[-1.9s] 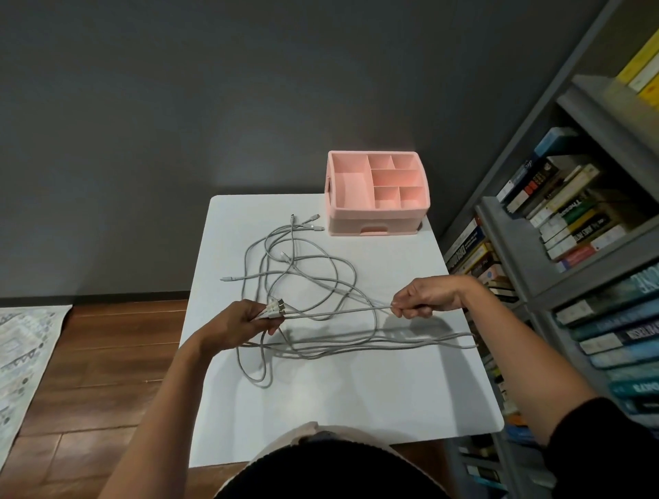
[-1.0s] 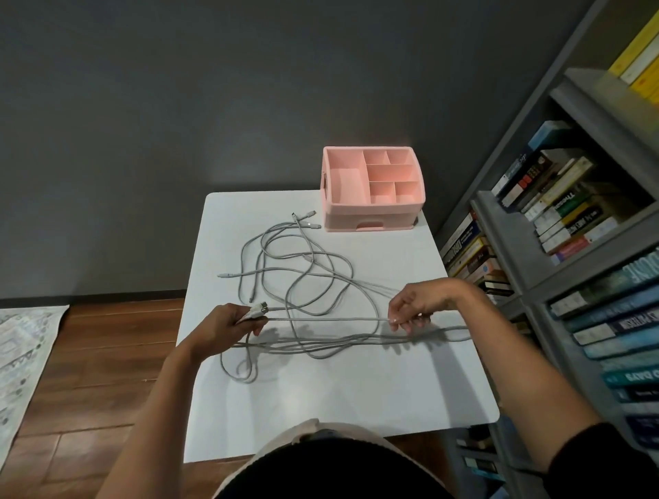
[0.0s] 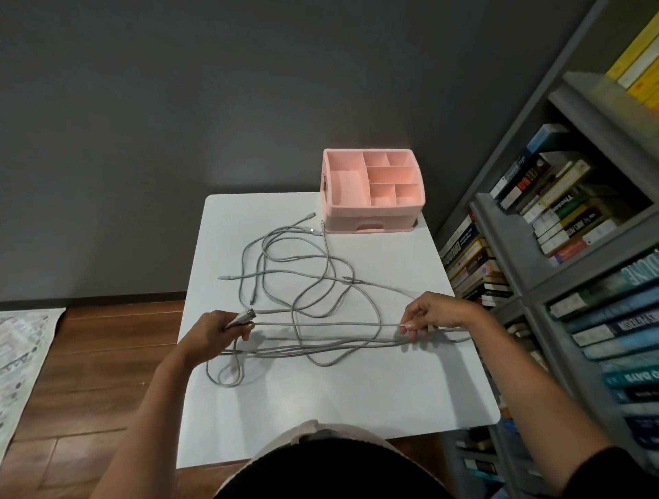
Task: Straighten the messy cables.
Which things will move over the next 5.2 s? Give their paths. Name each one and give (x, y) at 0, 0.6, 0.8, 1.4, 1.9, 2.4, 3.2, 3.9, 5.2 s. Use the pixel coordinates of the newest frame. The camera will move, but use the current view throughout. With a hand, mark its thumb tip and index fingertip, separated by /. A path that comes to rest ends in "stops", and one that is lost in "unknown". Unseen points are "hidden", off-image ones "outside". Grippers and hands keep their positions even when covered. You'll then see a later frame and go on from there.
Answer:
bundle of grey cables: (293, 350) (312, 349) (310, 347) (304, 344) (305, 353) (341, 345) (342, 345) (315, 337) (289, 349)
grey USB cable: (350, 324) (346, 308) (353, 303) (347, 293) (367, 305) (383, 312) (371, 320) (345, 334) hidden
left hand: (250, 325)/(244, 341) (327, 310)/(336, 312) (300, 303)/(295, 315) (261, 297)/(260, 311) (275, 313)/(266, 328) (314, 317)/(318, 327) (319, 302)/(322, 313) (257, 286)/(262, 302) (208, 283)/(216, 311)
right hand: (407, 329)/(401, 332) (360, 307)/(356, 314) (386, 305)/(380, 313) (431, 284)/(428, 297) (469, 275)/(461, 285) (478, 316)/(476, 322) (380, 311)/(376, 316) (454, 329)/(450, 328) (373, 330)/(395, 345)

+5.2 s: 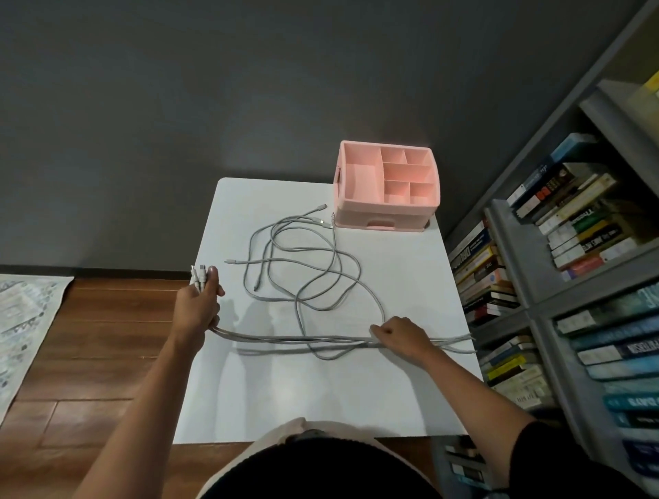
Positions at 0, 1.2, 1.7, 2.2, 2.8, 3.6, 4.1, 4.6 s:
bundle of grey cables: (288, 339) (285, 349) (304, 328) (318, 328) (310, 323) (304, 326) (309, 328) (320, 342)
grey USB cable: (335, 358) (317, 357) (287, 284) (308, 310) (339, 292) (371, 324) (347, 324) (337, 308)
left hand: (213, 266)/(219, 294) (212, 298)/(209, 304) (238, 255)/(247, 263) (257, 238)/(276, 242) (235, 234)/(243, 247) (219, 251)/(230, 264) (280, 257)/(273, 267) (307, 308)/(296, 323)
right hand: (374, 328)/(395, 345) (312, 257)/(321, 237) (286, 224)/(283, 238) (287, 275)/(291, 290) (311, 269)/(323, 285) (359, 327)/(379, 336) (344, 326)/(353, 338) (337, 303)/(349, 315)

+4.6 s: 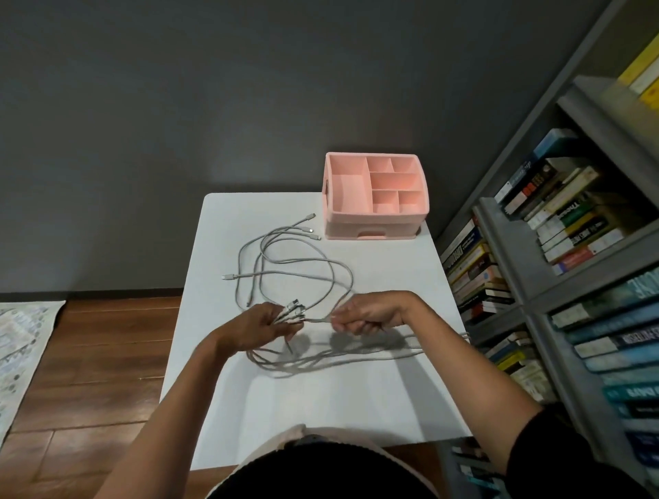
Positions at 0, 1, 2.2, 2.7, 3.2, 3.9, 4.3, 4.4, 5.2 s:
bundle of grey cables: (314, 356) (309, 361) (309, 341) (308, 350) (342, 349) (370, 348) (333, 345) (329, 343) (313, 348)
grey USB cable: (329, 320) (363, 320) (329, 271) (345, 279) (389, 287) (397, 306) (364, 332) (360, 335) hidden
left hand: (300, 322)/(289, 338) (259, 334)/(251, 347) (243, 291)/(243, 305) (244, 301)/(243, 316) (334, 319)/(330, 332) (376, 304)/(368, 316) (272, 305)/(276, 310) (254, 309)/(261, 316) (243, 305)/(250, 316)
right hand: (330, 314)/(343, 326) (403, 310)/(416, 321) (405, 259)/(420, 271) (437, 261)/(441, 277) (488, 291)/(478, 301) (399, 288)/(404, 308) (437, 319)/(452, 326) (448, 323)/(464, 323) (405, 314)/(408, 318)

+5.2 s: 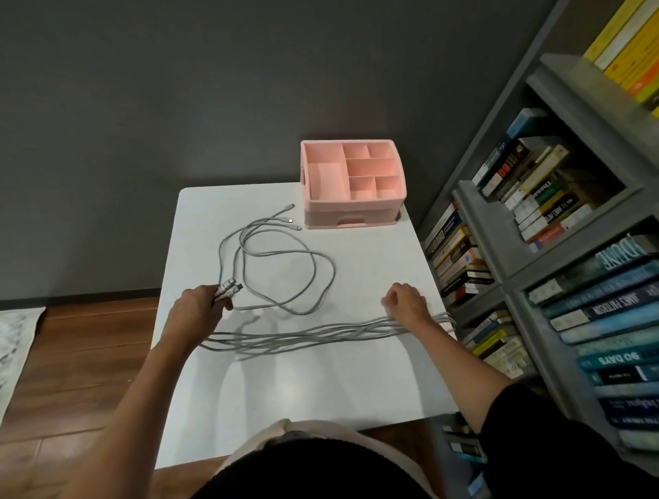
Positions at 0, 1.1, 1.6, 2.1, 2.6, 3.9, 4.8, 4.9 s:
bundle of grey cables: (293, 336) (256, 339) (260, 339) (284, 331) (282, 342) (273, 325) (295, 366) (295, 364)
grey USB cable: (329, 283) (287, 308) (285, 305) (303, 256) (311, 285) (321, 312) (295, 312) (293, 302)
left hand: (220, 298)/(228, 309) (193, 263)/(204, 287) (208, 264)/(216, 287) (217, 244)/(231, 259) (223, 250)/(239, 271) (138, 277)/(159, 293) (289, 307)/(291, 317) (289, 303)/(289, 309)
right hand: (385, 298)/(389, 302) (238, 242)/(238, 235) (249, 244)/(248, 237) (267, 294)/(261, 301) (263, 312)/(264, 321) (344, 322)/(357, 332) (297, 299)/(310, 316) (299, 297)/(309, 316)

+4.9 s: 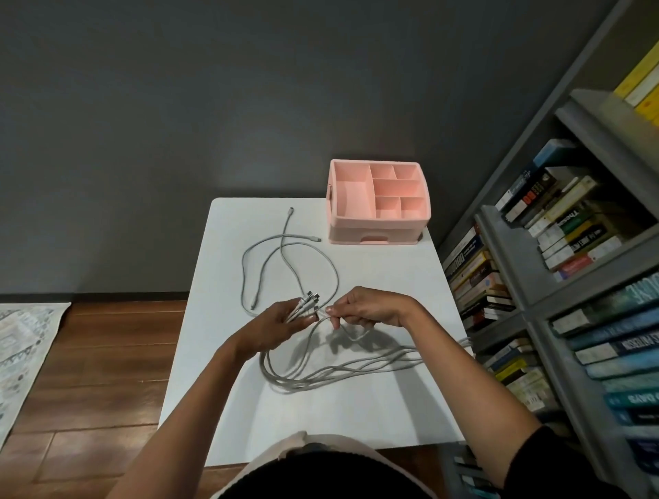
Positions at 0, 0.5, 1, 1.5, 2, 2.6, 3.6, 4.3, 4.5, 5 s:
bundle of grey cables: (319, 376) (307, 357) (305, 365) (301, 363) (303, 366) (304, 362) (332, 339) (329, 339) (325, 336) (320, 349)
grey USB cable: (325, 313) (350, 322) (343, 328) (339, 322) (348, 299) (338, 256) (365, 277) (366, 275) (361, 276) (363, 297)
left hand: (316, 315)/(315, 320) (277, 316)/(270, 332) (252, 326)/(243, 345) (247, 326)/(245, 342) (248, 325)/(242, 342) (249, 312)/(248, 328) (295, 284)/(298, 294) (293, 280)/(299, 294) (278, 277)/(280, 291) (280, 299)/(276, 309)
right hand: (326, 310)/(335, 329) (360, 318)/(374, 333) (388, 324)/(399, 338) (401, 316)/(409, 330) (400, 279)/(402, 291) (381, 219)/(386, 229) (398, 278)/(395, 285) (418, 272)/(412, 272) (429, 274)/(424, 277) (434, 277)/(431, 279)

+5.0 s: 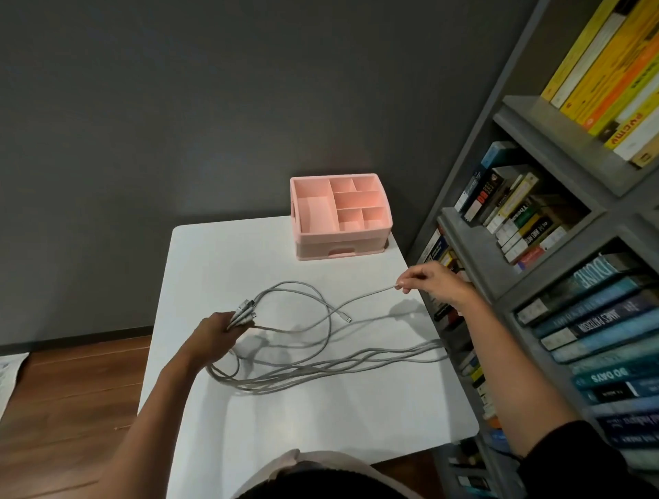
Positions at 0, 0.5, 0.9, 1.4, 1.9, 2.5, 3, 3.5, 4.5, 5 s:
bundle of grey cables: (293, 371) (311, 363) (304, 358) (310, 369) (318, 369) (319, 367) (299, 369) (303, 366) (294, 382) (298, 381)
grey USB cable: (332, 313) (338, 291) (342, 291) (356, 296) (363, 310) (322, 310) (333, 323) (325, 339) hidden hidden
left hand: (247, 324)/(244, 336) (281, 299)/(284, 309) (268, 298)/(270, 310) (266, 311)/(267, 324) (274, 309)/(273, 324) (288, 300)/(290, 314) (243, 305)/(255, 322) (235, 297)/(246, 315) (224, 322)/(236, 340) (230, 300)/(213, 329)
right hand: (399, 285)/(395, 287) (367, 287)/(362, 293) (406, 286)/(400, 293) (445, 287)/(440, 291) (453, 332)/(447, 331) (322, 314)/(311, 316) (415, 291)/(411, 296) (420, 331)/(416, 341) (335, 323)/(340, 313) (333, 237)/(337, 237)

